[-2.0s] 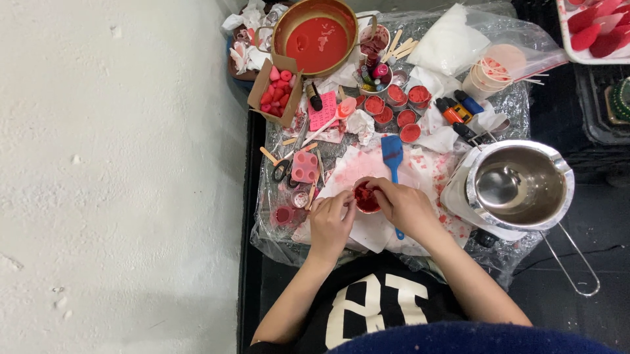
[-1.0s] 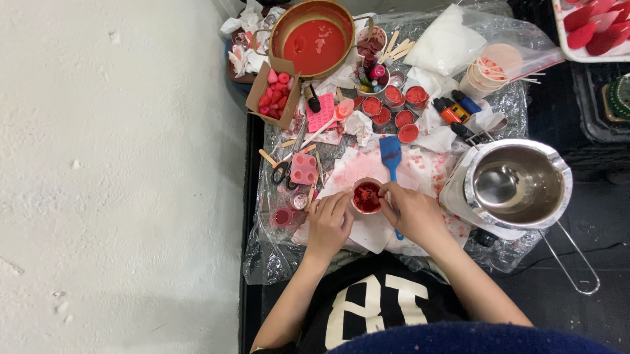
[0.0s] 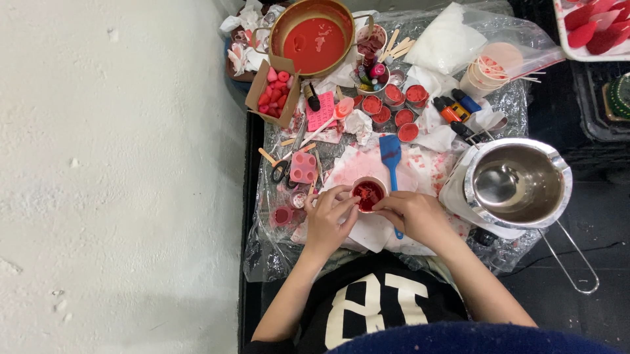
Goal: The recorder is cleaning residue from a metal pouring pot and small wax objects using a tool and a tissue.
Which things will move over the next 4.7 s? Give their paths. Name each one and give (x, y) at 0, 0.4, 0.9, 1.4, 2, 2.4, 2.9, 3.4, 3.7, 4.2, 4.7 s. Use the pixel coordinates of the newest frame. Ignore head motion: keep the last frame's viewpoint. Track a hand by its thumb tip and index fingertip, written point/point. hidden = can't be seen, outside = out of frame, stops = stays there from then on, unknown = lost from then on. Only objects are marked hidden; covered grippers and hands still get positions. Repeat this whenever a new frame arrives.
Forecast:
steel pouring pot with wire handle: (518, 184) (518, 184) (518, 184) (518, 184) (520, 189) (521, 188) (534, 192) (536, 194) (538, 195) (539, 197) (542, 198)
thin metal scraping tool: hidden hidden hidden (415, 202) outside (618, 201) (612, 232) (608, 219) (613, 217) stops
left hand: (357, 208)/(358, 199) (361, 209)/(354, 207) (348, 213)/(344, 205) (362, 202)/(363, 196) (501, 222)/(490, 147) (503, 208)/(504, 142) (535, 244)/(535, 142) (539, 244)/(530, 142) (538, 244)/(537, 149) stops
right hand: (380, 215)/(378, 208) (378, 212)/(374, 203) (375, 202)/(375, 193) (405, 201)/(399, 187) outside/(602, 197) (597, 184)/(596, 185) (590, 229)/(598, 225) (576, 214)/(588, 210) (584, 213)/(592, 210) (587, 217)/(595, 211) (586, 212)/(595, 206)

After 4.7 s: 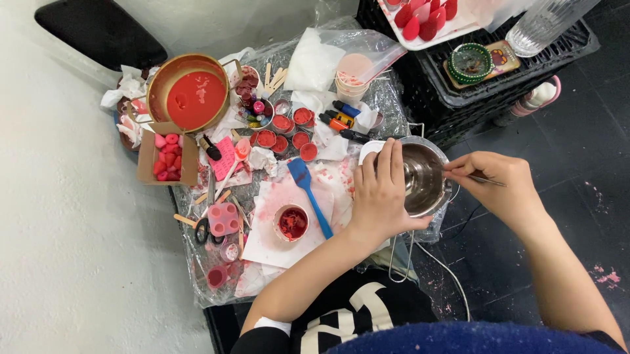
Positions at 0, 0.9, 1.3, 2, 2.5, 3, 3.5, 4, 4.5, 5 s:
steel pouring pot with wire handle: (415, 177) (417, 180) (417, 180) (418, 183) (394, 176) (394, 176) (394, 176) (394, 176) (399, 177) (362, 179)
thin metal scraping tool: (471, 177) (464, 160) (466, 158) (457, 158) (417, 168) (303, 204) (303, 204) (343, 197) (461, 151) (406, 187)
left hand: (426, 217)/(394, 142) (419, 227)/(399, 146) (419, 225)/(398, 145) (421, 229)/(390, 139) (381, 215)/(357, 146) (288, 224)/(283, 222) (287, 233)/(280, 230) (297, 227)/(288, 211) (396, 231)/(402, 222) (352, 231)/(346, 228)
right hand: (451, 177)/(455, 170) (448, 162)/(454, 159) (445, 155)/(456, 162) (435, 159)/(447, 161) (398, 172)/(407, 172) (294, 220)/(298, 212) (295, 217)/(298, 210) (336, 207)/(335, 199) (445, 155)/(447, 149) (410, 194)/(419, 191)

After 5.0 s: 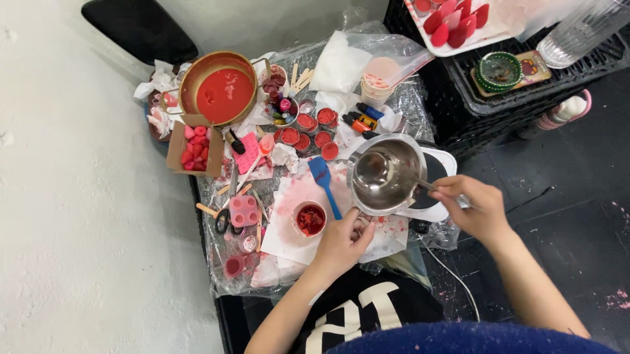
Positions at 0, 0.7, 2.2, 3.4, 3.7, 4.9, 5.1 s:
steel pouring pot with wire handle: (387, 175) (278, 205) (267, 210) (282, 204) stops
thin metal scraping tool: (429, 187) (302, 204) (309, 211) (307, 222) (309, 223) (302, 224) (311, 210)
left hand: (373, 227)/(367, 224) (288, 253)/(283, 251) (281, 251)/(274, 248) (289, 244)/(284, 240) (294, 243)/(288, 239) stops
right hand: (433, 194)/(442, 191) (336, 225)/(319, 218) (316, 213)/(314, 207) (307, 227)/(309, 226) (310, 225)/(307, 224) (303, 226)/(303, 223) (311, 214)/(305, 204)

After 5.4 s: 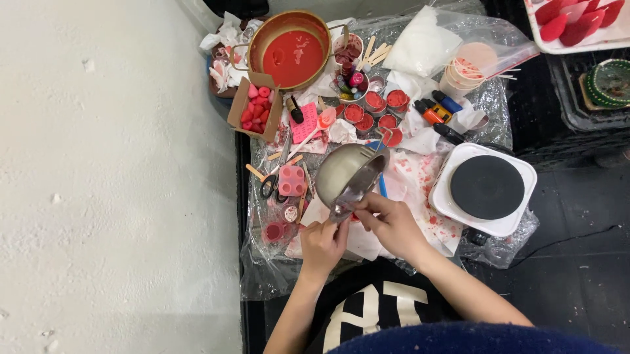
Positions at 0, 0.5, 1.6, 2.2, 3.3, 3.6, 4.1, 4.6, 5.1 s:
steel pouring pot with wire handle: (350, 180) (353, 172) (321, 176) (320, 177) (326, 180) (325, 182) stops
thin metal scraping tool: (361, 208) (369, 204) (372, 207) hidden (398, 204) (387, 192) (364, 166) (355, 171) (360, 168)
left hand: (347, 218)/(343, 215) (351, 212)/(347, 211) (326, 217)/(323, 212) (327, 222)/(324, 216) (320, 227)/(312, 223) (316, 227)/(307, 217) (314, 233)/(306, 224) stops
right hand: (360, 212)/(358, 207) (364, 209)/(365, 209) (366, 209)/(370, 203) (367, 208)/(374, 206) (354, 211)/(364, 201) (368, 200)/(363, 189) (375, 175)/(367, 165) (367, 180)/(359, 173) (375, 173)/(367, 167)

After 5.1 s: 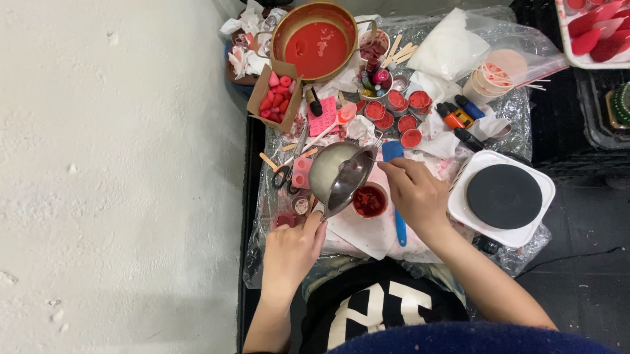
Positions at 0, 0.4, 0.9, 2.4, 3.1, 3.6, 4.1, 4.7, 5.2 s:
steel pouring pot with wire handle: (343, 178) (344, 176) (346, 177) (359, 169) (335, 167) (334, 168) (337, 169) (341, 170) (345, 171)
thin metal scraping tool: (376, 163) (372, 163) (378, 159) (369, 187) (378, 205) (370, 192) (384, 192) (403, 193) (368, 147)
right hand: (391, 170)/(383, 162) (383, 173)/(379, 164) (391, 168)/(386, 160) (370, 188)/(367, 181) (365, 211)/(391, 209) (377, 201)/(378, 194) (376, 202)/(372, 192) (396, 195)/(394, 188) (382, 157)/(374, 152)

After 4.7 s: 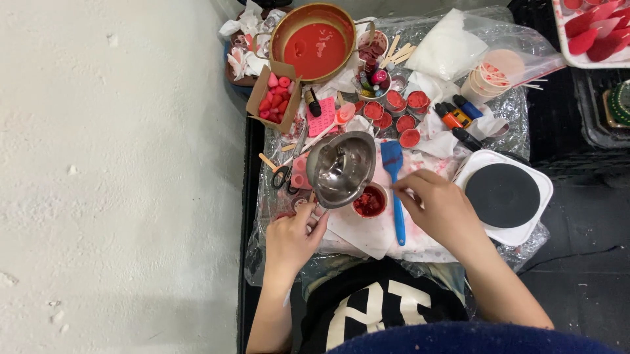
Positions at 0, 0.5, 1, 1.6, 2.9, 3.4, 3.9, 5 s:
steel pouring pot with wire handle: (342, 169) (346, 170) (342, 166) (342, 166) (350, 168) (350, 172) (351, 171) (359, 169)
thin metal scraping tool: (404, 192) (368, 147) (377, 158) (371, 158) (374, 162) (382, 165) (378, 166) (391, 169)
left hand: (325, 214)/(318, 207) (330, 215)/(320, 208) (324, 213)/(315, 204) (323, 211)/(316, 205) (327, 211)/(320, 209) (329, 216)/(320, 218) stops
right hand: (396, 194)/(394, 187) (383, 156)/(375, 151) (377, 164)/(375, 161) (378, 167)/(377, 159) (390, 175)/(381, 165) (396, 177)/(388, 166) (394, 181)/(383, 169) (399, 180)/(390, 167)

